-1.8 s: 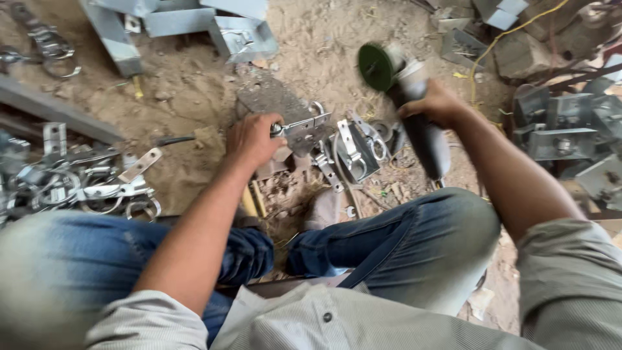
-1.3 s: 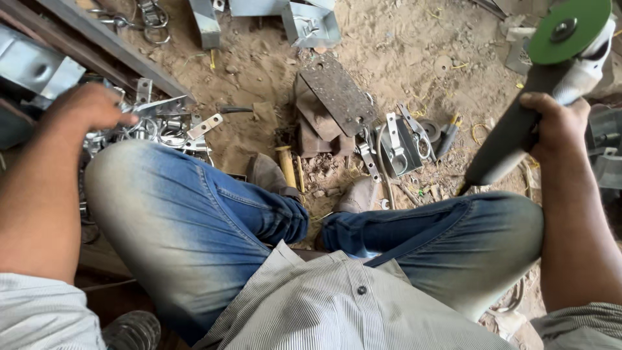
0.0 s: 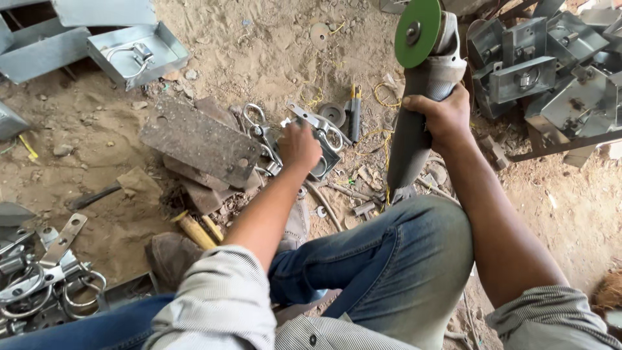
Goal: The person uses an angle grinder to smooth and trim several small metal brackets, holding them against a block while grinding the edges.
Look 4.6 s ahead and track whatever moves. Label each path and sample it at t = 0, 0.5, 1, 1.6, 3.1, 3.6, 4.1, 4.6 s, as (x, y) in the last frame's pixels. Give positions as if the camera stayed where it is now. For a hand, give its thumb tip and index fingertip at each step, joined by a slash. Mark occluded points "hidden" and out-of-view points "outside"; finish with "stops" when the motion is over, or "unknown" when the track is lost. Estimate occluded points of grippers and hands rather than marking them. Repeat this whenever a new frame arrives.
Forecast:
angle grinder with green disc: (426, 92) (430, 88) (448, 92) (438, 96) (389, 97) (380, 94) (315, 116) (307, 130)
steel bracket with ring: (319, 160) (310, 153) (305, 112) (233, 141) (213, 165) (224, 149) (224, 151) (222, 156)
left hand: (314, 140)/(301, 124) (292, 127)/(292, 129) (305, 55)/(305, 51) (265, 103)/(247, 73) (215, 192)/(204, 168) (232, 177)/(218, 152) (240, 171)/(216, 147) (237, 173)/(218, 150)
right hand: (407, 100)/(418, 83) (415, 98)/(426, 84) (437, 87)/(447, 77) (422, 108)/(437, 86) (374, 111)/(387, 83) (366, 112)/(381, 80) (312, 127)/(321, 97) (308, 143)/(307, 116)

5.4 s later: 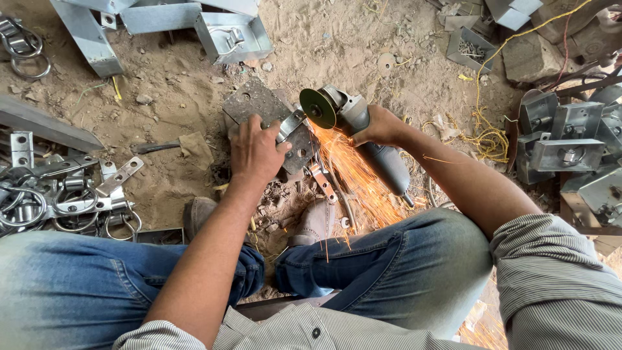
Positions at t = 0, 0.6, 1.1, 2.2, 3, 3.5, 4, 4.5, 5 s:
angle grinder with green disc: (357, 134) (357, 133) (355, 131) (351, 116) (359, 132) (354, 123) (358, 126) (356, 123) (347, 112)
right hand: (355, 144)/(360, 123) (355, 144)/(364, 118) (351, 140)/(362, 115) (349, 129)/(361, 106) (357, 143)/(364, 119) (352, 134)/(365, 109) (355, 138)/(364, 115) (352, 135)/(361, 112) (346, 128)/(349, 109)

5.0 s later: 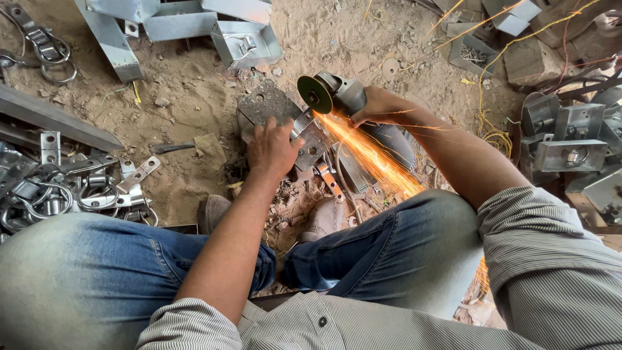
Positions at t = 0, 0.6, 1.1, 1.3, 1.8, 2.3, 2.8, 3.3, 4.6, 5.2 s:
angle grinder with green disc: (356, 111) (387, 132) (368, 122) (366, 126) (367, 124) (366, 117) (363, 130) (361, 129) (363, 129) (361, 123)
left hand: (303, 144)/(291, 122) (295, 144)/(285, 125) (291, 134)/(286, 140) (290, 132)/(285, 141) (297, 133)/(290, 137) (296, 140)/(286, 136) (300, 146)/(285, 124) (300, 148)/(287, 130) stops
right hand: (356, 126)/(358, 108) (386, 143)/(396, 126) (366, 135)/(369, 114) (364, 138)/(367, 117) (363, 135)/(370, 116) (364, 131)/(371, 111) (361, 143)/(369, 121) (356, 140)/(370, 115) (359, 141)/(373, 119) (356, 138)/(369, 113)

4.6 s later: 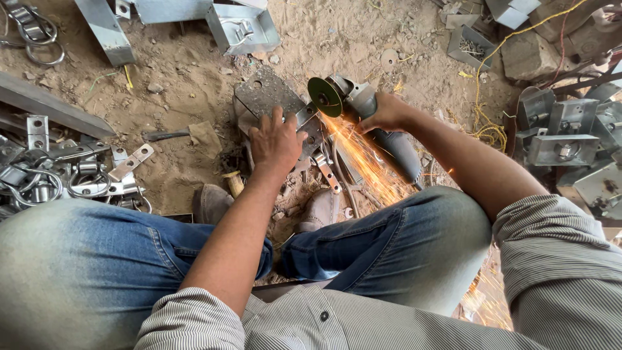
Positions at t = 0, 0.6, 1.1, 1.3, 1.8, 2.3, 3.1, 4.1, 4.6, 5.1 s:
angle grinder with green disc: (365, 119) (364, 113) (359, 107) (362, 110) (368, 121) (371, 122) (368, 125) (482, 85) (476, 103) (489, 112)
steel bracket with ring: (303, 117) (305, 120) (305, 120) (305, 119) (304, 116) (304, 117) (301, 117) (274, 97) outside hidden
left hand: (307, 136)/(291, 118) (305, 138)/(291, 117) (307, 138)/(293, 119) (306, 138)/(292, 118) (304, 136)/(291, 116) (305, 138)/(291, 118) (303, 136)/(289, 118) (250, 129)/(253, 99) outside unknown
right hand: (362, 131)/(376, 109) (358, 128)/(372, 103) (353, 123)/(368, 98) (361, 124)/(371, 113) (364, 133)/(377, 109) (366, 135)/(376, 117) (364, 136)/(376, 117) (466, 91)/(472, 76) (468, 101)/(474, 97) (482, 101)/(487, 98)

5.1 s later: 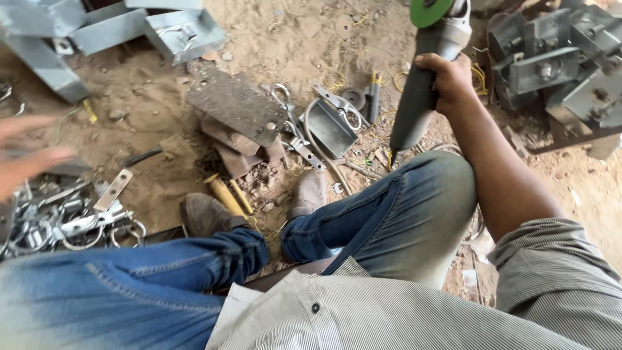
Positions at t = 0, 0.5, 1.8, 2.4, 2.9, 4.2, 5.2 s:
angle grinder with green disc: (430, 68) (444, 65) (418, 56) (365, 67) (308, 91) (312, 94) (315, 96)
steel bracket with ring: (339, 105) (339, 105) (244, 101) (240, 103) (241, 106) (242, 107) (247, 108)
right hand: (420, 59)/(425, 54) (427, 67)/(436, 60) (409, 47)/(415, 47) (356, 76)/(361, 59) (310, 104)/(308, 81) (311, 108)/(319, 78) (311, 108)/(319, 84)

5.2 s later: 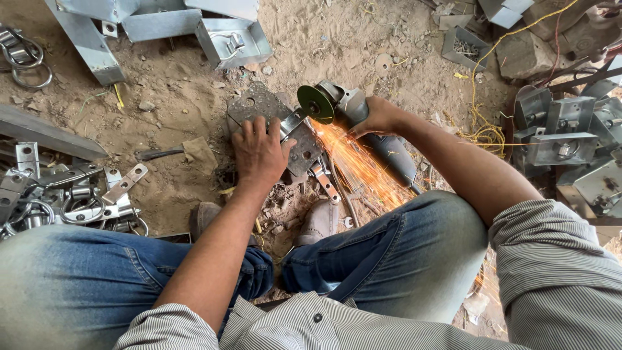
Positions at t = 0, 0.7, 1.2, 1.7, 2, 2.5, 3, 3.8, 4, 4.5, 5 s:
angle grinder with green disc: (357, 126) (359, 128) (353, 119) (358, 127) (345, 112) (347, 113) (351, 119) (355, 126) (353, 123) (370, 134) (355, 124)
left hand: (293, 142)/(274, 120) (294, 142)/(275, 121) (293, 142)/(274, 121) (293, 141)/(274, 122) (294, 143)/(275, 123) (294, 143)/(276, 123) (293, 143)/(276, 122) (290, 141)/(273, 120) (289, 141)/(273, 120) (289, 141)/(274, 120) (275, 126)/(271, 137)
right hand: (351, 137)/(361, 116) (354, 139)/(366, 111) (348, 135)/(359, 110) (352, 138)/(363, 114) (341, 128)/(352, 104) (344, 128)/(357, 106) (346, 133)/(361, 109) (350, 138)/(360, 116) (349, 136)/(359, 114) (369, 144)/(373, 123) (351, 134)/(360, 112)

